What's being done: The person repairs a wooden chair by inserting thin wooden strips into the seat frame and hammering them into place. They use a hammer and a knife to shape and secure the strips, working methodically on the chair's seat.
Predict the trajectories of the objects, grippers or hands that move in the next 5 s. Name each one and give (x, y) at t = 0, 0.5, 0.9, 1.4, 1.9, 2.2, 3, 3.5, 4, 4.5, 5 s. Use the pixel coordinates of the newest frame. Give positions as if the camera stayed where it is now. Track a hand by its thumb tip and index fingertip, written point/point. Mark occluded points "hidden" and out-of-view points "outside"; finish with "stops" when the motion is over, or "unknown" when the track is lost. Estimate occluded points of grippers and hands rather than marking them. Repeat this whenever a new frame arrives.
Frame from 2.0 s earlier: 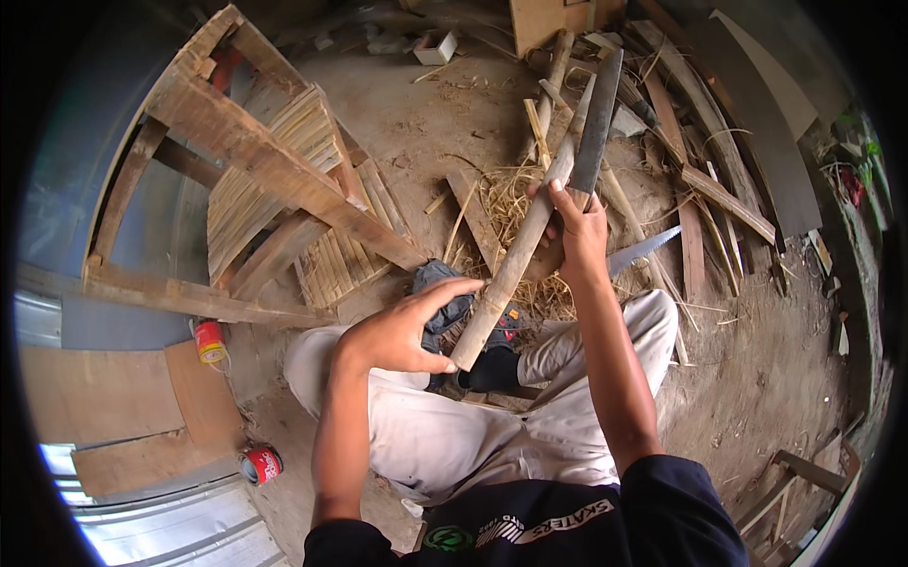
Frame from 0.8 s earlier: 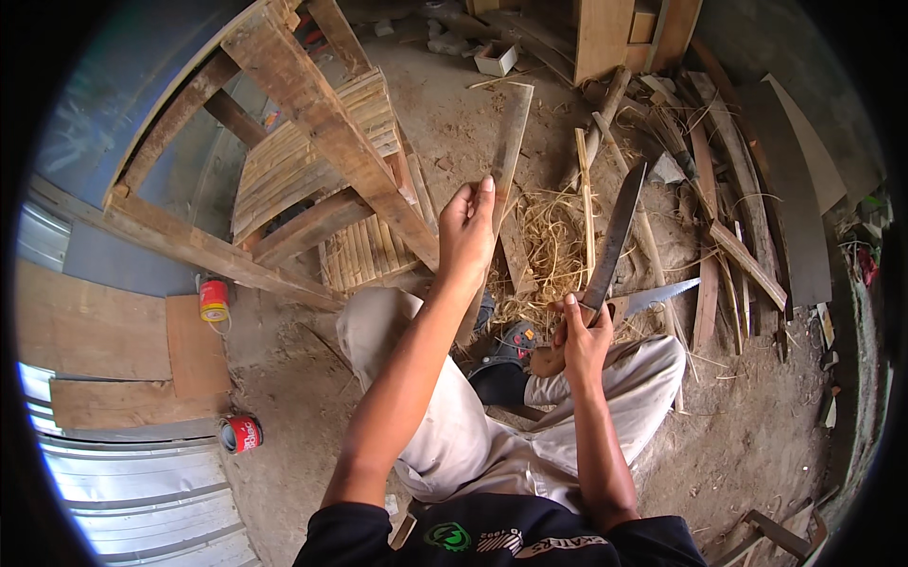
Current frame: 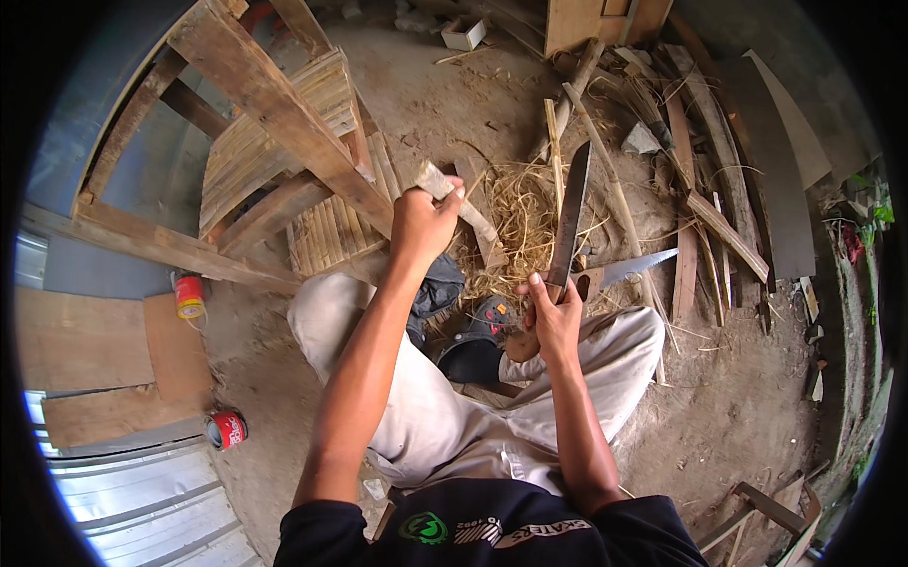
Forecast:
flat bamboo strip: (461, 207) (448, 232) (432, 235) (436, 231) (450, 218) (454, 230) (439, 230) (439, 217) (417, 205) (536, 173) (335, 129)
long machete knife: (566, 234) (448, 233) (472, 248) (490, 266) (499, 263) (490, 267) (479, 276) (503, 281) (513, 269) stops
left hand: (459, 190)/(459, 187) (440, 229)/(441, 222) (417, 237)/(418, 229) (421, 229)/(423, 223) (448, 220)/(451, 212) (453, 232)/(456, 224) (423, 232)/(428, 225) (422, 215)/(425, 210) (315, 182)/(329, 181) (340, 267)/(358, 264) (197, 292)/(201, 285)
right hand: (535, 273)/(536, 280) (464, 273)/(475, 268) (474, 275)/(484, 272) (499, 289)/(507, 285) (506, 291)/(513, 286) (503, 293)/(509, 283) (503, 291)/(509, 285) (516, 299)/(523, 293) (562, 247)/(542, 243) (644, 230)/(632, 231) (451, 94)/(450, 97)

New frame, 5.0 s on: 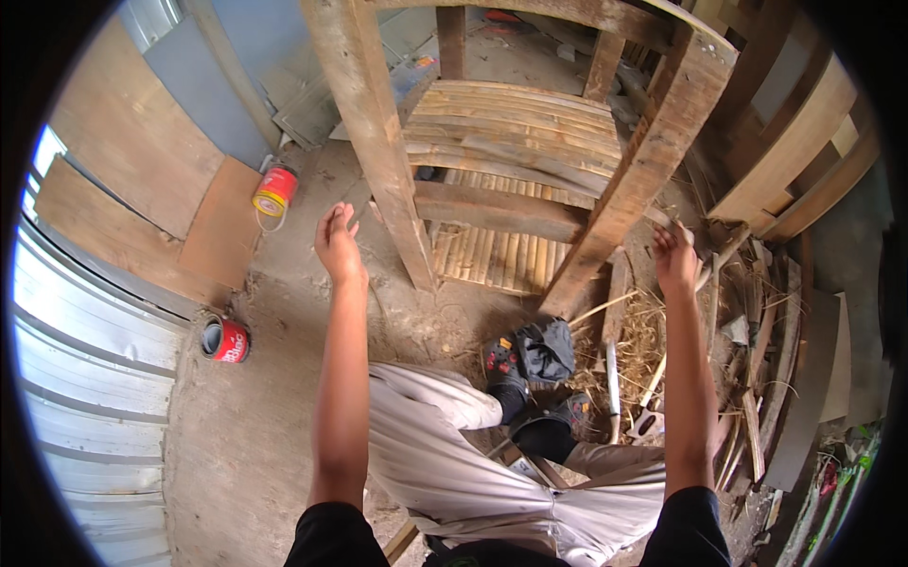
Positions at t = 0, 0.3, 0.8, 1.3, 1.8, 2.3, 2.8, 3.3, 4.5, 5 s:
flat bamboo strip: (567, 173) (503, 165) (495, 178) (492, 196) (482, 195) (478, 195) (485, 192) (493, 193) (486, 185) (484, 188)
left hand: (341, 208)/(345, 203) (359, 163)/(362, 162) (369, 173)/(363, 169) (350, 179)/(349, 174) (347, 182)/(342, 174) (324, 176)/(326, 171) (355, 174)/(351, 169) (338, 179)/(340, 178) (544, 221)/(541, 192) (551, 219)/(561, 192)
right hand: (679, 228)/(671, 226) (639, 205)/(626, 203) (619, 204)/(611, 211) (625, 210)/(624, 229) (616, 215)/(611, 217) (622, 216)/(615, 219) (617, 216)/(615, 217) (616, 214)/(613, 217) (608, 211)/(608, 227) (617, 216)/(617, 220)

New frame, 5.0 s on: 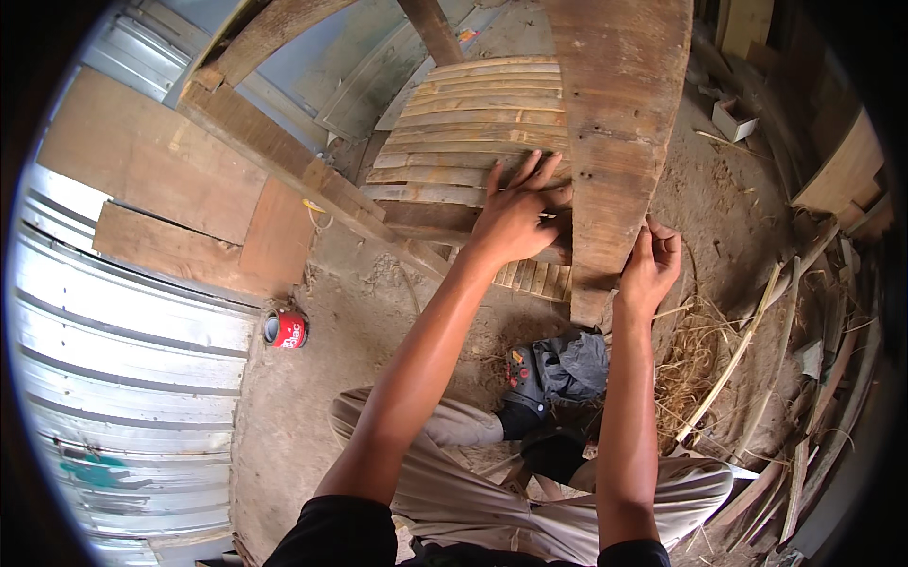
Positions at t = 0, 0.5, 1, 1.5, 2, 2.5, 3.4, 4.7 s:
flat bamboo strip: (468, 197) (477, 202) (476, 203) (472, 208) (433, 262) stops
claw hammer with wooden handle: hidden hidden hidden hidden hidden hidden (700, 417) (718, 442)
left hand: (556, 227)/(572, 190) (549, 216)/(560, 194) (554, 215)/(553, 197) (548, 209)/(545, 177) (544, 219)/(531, 171) (598, 420)/(608, 404) (546, 391)/(547, 379) (573, 171)/(496, 109)
right hand: (643, 222)/(645, 227) (641, 220)/(633, 225) (634, 211)/(634, 223) (617, 347)/(621, 337) (606, 358)/(602, 356) (676, 409)/(673, 411) (693, 413)/(698, 420) (724, 428)/(726, 434)

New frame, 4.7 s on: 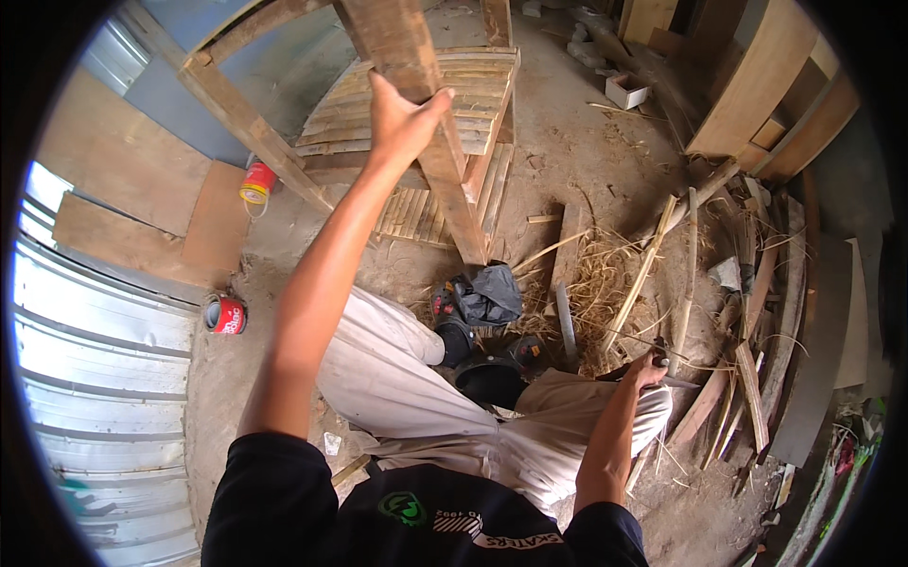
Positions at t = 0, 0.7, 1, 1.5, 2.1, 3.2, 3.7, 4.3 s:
claw hammer with wooden handle: (653, 361) (675, 308) (599, 302) (564, 314) stops
wooden chair frame with bamboo slats: (411, 102) (408, 123) (398, 131) (398, 131) (398, 131) (398, 131) (398, 131) (379, 122)
left hand: (449, 93)/(402, 64) (425, 115)/(375, 93) (446, 262)/(416, 238) (475, 327)/(472, 300) (472, 335)/(470, 308) (504, 312)/(504, 304) (325, 208)/(328, 217) (338, 164)/(333, 191)
right hand: (655, 347)/(659, 353) (674, 294)/(680, 300) (590, 289)/(599, 282) (504, 318)/(508, 312) (506, 294)/(508, 282) (521, 303)/(516, 305) (551, 239)/(543, 246) (522, 135)/(514, 135)

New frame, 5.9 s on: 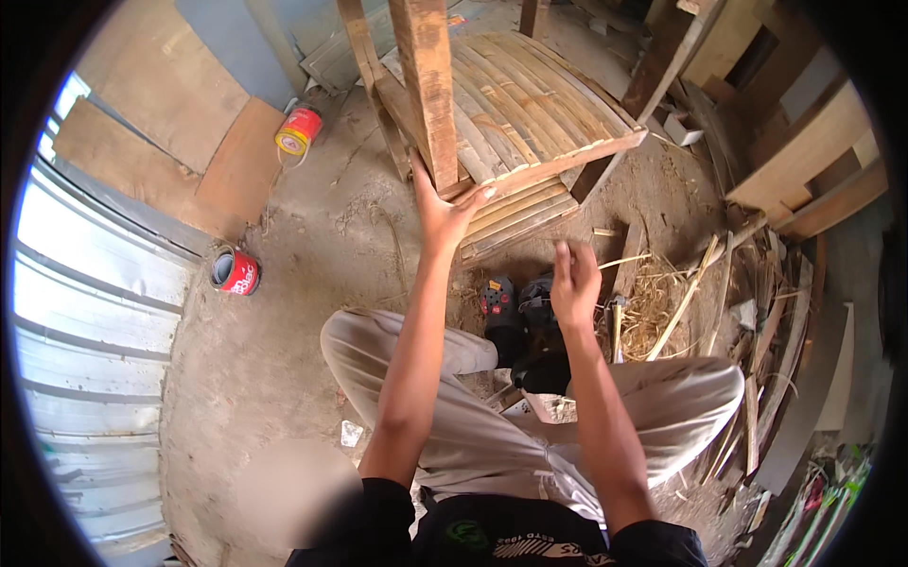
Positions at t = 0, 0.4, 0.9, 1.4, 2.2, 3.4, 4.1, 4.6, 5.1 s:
flat bamboo strip: (461, 146) (461, 146) (461, 146) (434, 122) (433, 115) stops
claw hammer with wooden handle: (617, 326) (617, 326) (617, 326) hidden hidden (604, 326) (640, 214) (522, 174) (507, 173)
left hand: (487, 185)/(419, 150) (474, 174)/(418, 138) (473, 170)/(416, 138) (436, 158)/(436, 131) (403, 184)/(390, 172) (568, 274)/(564, 260) (480, 198)/(479, 197) (477, 208)/(476, 201) (472, 213)/(471, 205)
right hand: (560, 245)/(559, 251) (485, 182)/(480, 171) (480, 176)/(483, 173) (487, 192)/(488, 184) (492, 196)/(494, 184) (601, 330)/(612, 330) (632, 214)/(624, 225) (499, 184)/(514, 180) (482, 174)/(496, 184)

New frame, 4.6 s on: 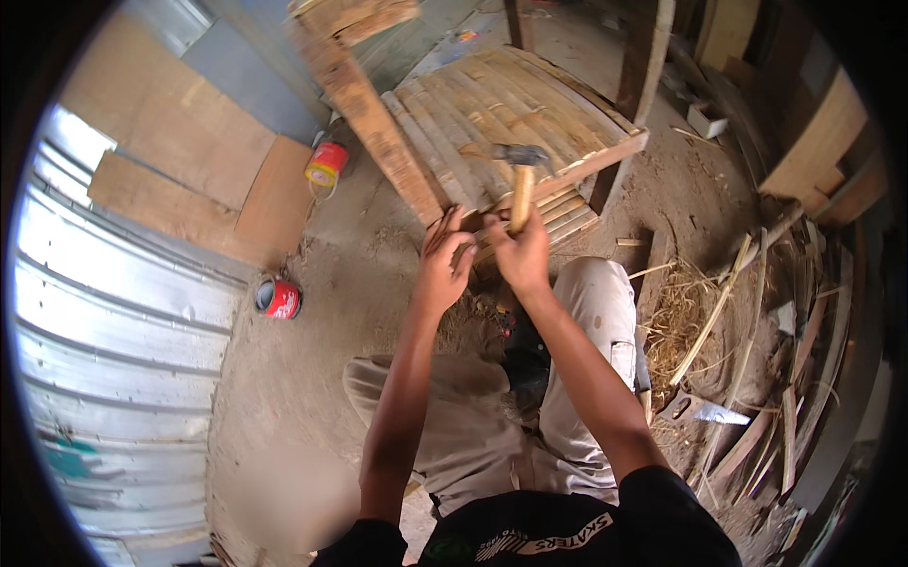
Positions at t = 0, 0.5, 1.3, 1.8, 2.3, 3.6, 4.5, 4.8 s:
claw hammer with wooden handle: (521, 203) (509, 200) (516, 203) (547, 240) (541, 246) (545, 244) (545, 242) (536, 223)
left hand: (472, 245)/(470, 238) (468, 250)/(465, 242) (470, 246)/(467, 238) (464, 224)/(462, 217) (461, 206)/(458, 199) (454, 203)/(447, 201) (458, 207)/(452, 204) (462, 206)/(457, 204)
right hand: (492, 219)/(507, 212) (476, 210)/(493, 217) (480, 209)/(495, 213) (526, 243)/(526, 251) (521, 251)/(523, 257) (523, 246)/(526, 255) (530, 247)/(524, 257) (519, 239)/(519, 251)

